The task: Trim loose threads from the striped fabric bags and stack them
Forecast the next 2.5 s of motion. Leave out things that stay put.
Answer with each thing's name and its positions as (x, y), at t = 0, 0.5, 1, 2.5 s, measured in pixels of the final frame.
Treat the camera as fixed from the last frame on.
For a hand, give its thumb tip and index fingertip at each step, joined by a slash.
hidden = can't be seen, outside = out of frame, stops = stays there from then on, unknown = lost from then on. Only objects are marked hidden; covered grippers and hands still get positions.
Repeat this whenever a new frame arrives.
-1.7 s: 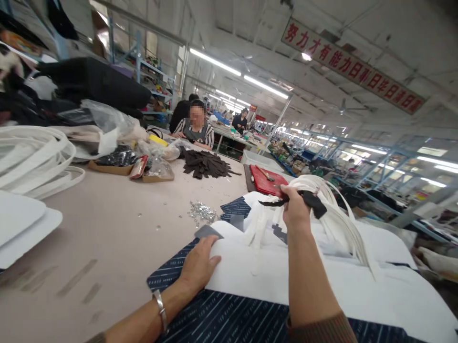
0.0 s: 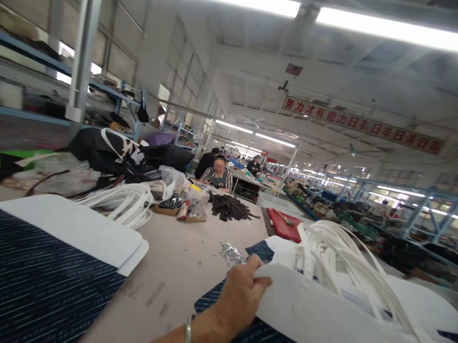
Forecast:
navy striped bag panel with white top and handle: (308, 319) outside outside outside
left hand: (265, 278)/(264, 280) (109, 299)/(107, 300) unknown

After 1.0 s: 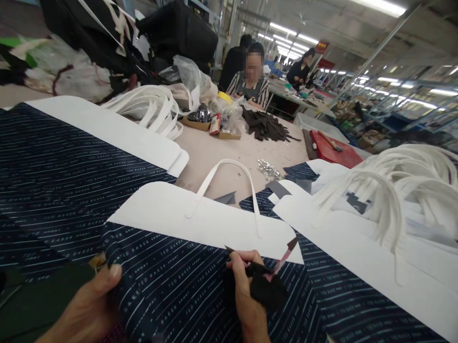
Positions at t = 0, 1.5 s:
navy striped bag panel with white top and handle: (204, 267) (206, 248)

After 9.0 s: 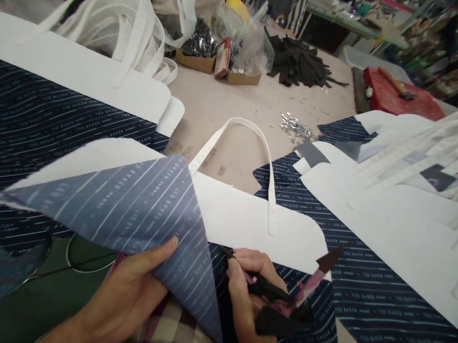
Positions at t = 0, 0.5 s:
left hand: (179, 239)/(180, 222) (173, 236)/(170, 220)
right hand: (236, 258)/(231, 273) (229, 269)/(228, 275)

